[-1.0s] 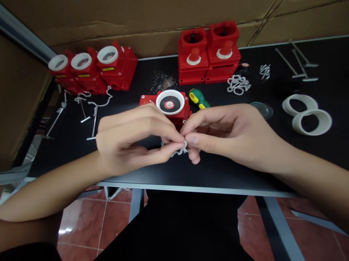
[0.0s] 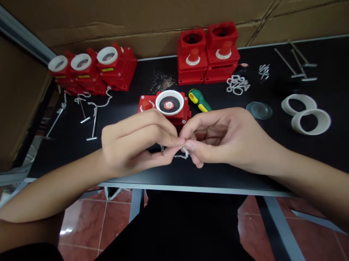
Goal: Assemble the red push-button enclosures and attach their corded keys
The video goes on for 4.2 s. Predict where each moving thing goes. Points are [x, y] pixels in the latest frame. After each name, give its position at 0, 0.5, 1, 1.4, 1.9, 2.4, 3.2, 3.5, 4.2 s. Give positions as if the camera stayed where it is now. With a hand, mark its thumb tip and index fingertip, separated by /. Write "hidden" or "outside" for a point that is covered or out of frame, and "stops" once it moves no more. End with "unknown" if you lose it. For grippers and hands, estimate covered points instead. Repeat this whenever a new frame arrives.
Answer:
white knotted cord: [184, 154] [184, 150] [181, 151] [181, 152] [180, 150] [182, 148] [182, 146] [181, 145] [178, 147]
small silver screw: [183, 146] [184, 137] [181, 142] [180, 143] [181, 142] [182, 138] [181, 135] [181, 134] [179, 143]
left hand: [190, 166]/[183, 155] [193, 165]/[175, 148] [194, 164]/[175, 149] [194, 165]/[176, 150] [190, 150]/[179, 146] [189, 149]/[186, 140] [192, 153]/[182, 139] [189, 145]/[181, 137] [190, 158]/[171, 153]
right hand: [172, 168]/[182, 149] [169, 159]/[186, 143] [167, 162]/[185, 147] [169, 162]/[185, 150] [170, 165]/[185, 147] [171, 156]/[182, 142] [166, 150]/[188, 131] [172, 148]/[190, 141] [180, 141]/[189, 151]

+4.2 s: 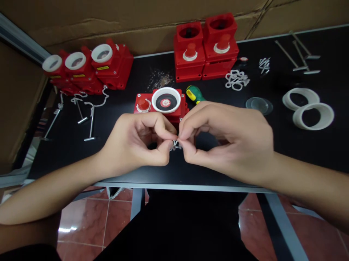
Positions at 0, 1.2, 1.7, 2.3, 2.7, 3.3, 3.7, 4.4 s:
left hand: [188, 156]/[168, 152] [183, 150]/[168, 145] [186, 149]/[173, 141] [192, 153]/[177, 141] [189, 151]/[170, 144] [187, 155]/[167, 149] [181, 152]/[165, 151] [196, 154]/[174, 146]
right hand: [177, 139]/[186, 150] [180, 135]/[202, 137] [178, 139]/[183, 146] [187, 131]/[185, 144] [182, 134]/[184, 145] [182, 139]/[183, 152] [183, 142]/[184, 150] [174, 143]/[185, 139]

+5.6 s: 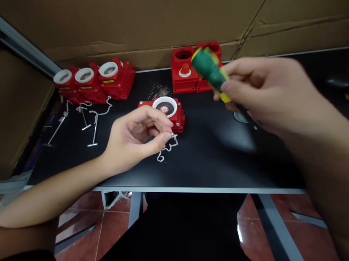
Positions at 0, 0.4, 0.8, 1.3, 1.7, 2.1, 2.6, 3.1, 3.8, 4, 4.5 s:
white knotted cord: [168, 147] [168, 146] [167, 145] [167, 145] [166, 143] [165, 142] [164, 142] [165, 142] [179, 138] [179, 138] [174, 142]
small silver screw: [173, 135] [172, 132] [172, 131] [170, 130] [165, 122] [165, 119] [162, 117] [165, 119] [200, 118] [199, 121] [193, 124]
green and yellow screwdriver: [215, 76] [272, 77] [258, 92] [254, 91] [247, 94] [230, 94] [220, 102] [220, 107] [257, 108] [255, 111] [247, 113]
left hand: [182, 141]/[170, 135] [183, 136]/[165, 133] [184, 135]/[164, 133] [183, 135]/[164, 132] [182, 129]/[158, 124] [174, 124]/[153, 122] [172, 120]/[151, 120] [147, 107]/[145, 110] [166, 132]/[150, 105] [171, 137]/[150, 105] [171, 139]/[152, 106]
right hand: [209, 97]/[214, 92] [219, 85]/[243, 76] [221, 97]/[229, 94] [202, 117]/[226, 97] [241, 93]/[228, 98] [210, 115]/[226, 93] [202, 120]/[214, 106] [205, 107]/[212, 114] [255, 102]/[241, 114] [252, 105]/[238, 114] [241, 109]/[231, 113]

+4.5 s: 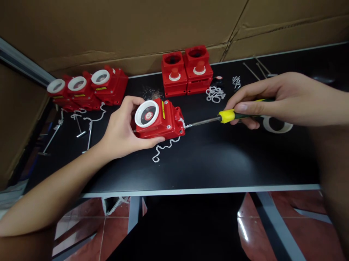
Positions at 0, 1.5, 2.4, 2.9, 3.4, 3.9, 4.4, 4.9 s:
green and yellow screwdriver: [236, 114] [231, 120] [228, 119] [228, 117] [230, 119] [226, 121] [230, 121] [224, 123]
right hand: [228, 111]/[222, 114] [218, 132]/[222, 120] [219, 133]/[223, 119] [218, 125]/[220, 114] [215, 129]/[215, 116] [219, 121]/[217, 120] [218, 129]/[222, 121] [216, 125]/[216, 123]

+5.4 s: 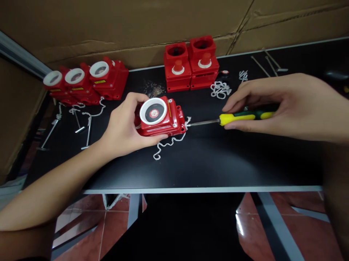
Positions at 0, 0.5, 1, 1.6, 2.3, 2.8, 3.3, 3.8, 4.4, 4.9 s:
green and yellow screwdriver: [236, 118] [234, 120] [233, 122] [235, 123] [235, 122] [235, 120] [233, 120] [229, 122] [230, 124] [225, 123]
left hand: [166, 137]/[149, 107] [166, 138]/[149, 107] [167, 140]/[151, 111] [167, 140]/[152, 110] [168, 144]/[150, 108] [168, 140]/[151, 109] [167, 138]/[150, 108] [170, 142]/[152, 111] stops
right hand: [221, 125]/[225, 116] [218, 131]/[219, 121] [221, 128]/[219, 117] [224, 129]/[228, 123] [223, 135]/[220, 122] [224, 127]/[222, 123] [219, 130]/[224, 121] [220, 129]/[218, 124] [214, 133]/[219, 125] [217, 126]/[213, 127]

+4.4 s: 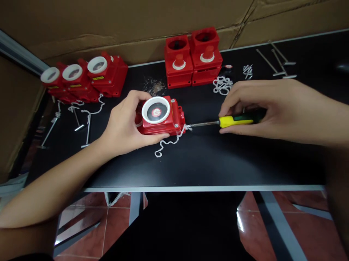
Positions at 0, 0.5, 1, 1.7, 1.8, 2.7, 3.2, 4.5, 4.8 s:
white knotted cord: [174, 141] [174, 140] [176, 138] [180, 138] [180, 138] [182, 123] hidden [182, 122] [184, 124]
green and yellow screwdriver: [233, 121] [228, 120] [231, 120] [231, 123] [232, 123] [260, 88] hidden [255, 83] [254, 91]
red push-button enclosure with white ring: [161, 117] [160, 116] [159, 115] [161, 115] [161, 115] [156, 106] [158, 109] [156, 107] [158, 110]
left hand: [169, 138]/[151, 107] [169, 140]/[150, 105] [171, 138]/[150, 105] [168, 140]/[151, 103] [168, 140]/[151, 104] [163, 130]/[142, 97] [167, 135]/[145, 100] [165, 135]/[143, 98] [169, 138]/[146, 100]
right hand: [217, 130]/[222, 122] [219, 123]/[215, 125] [217, 129]/[221, 122] [216, 130]/[215, 126] [218, 132]/[215, 124] [239, 105]/[266, 85] unknown

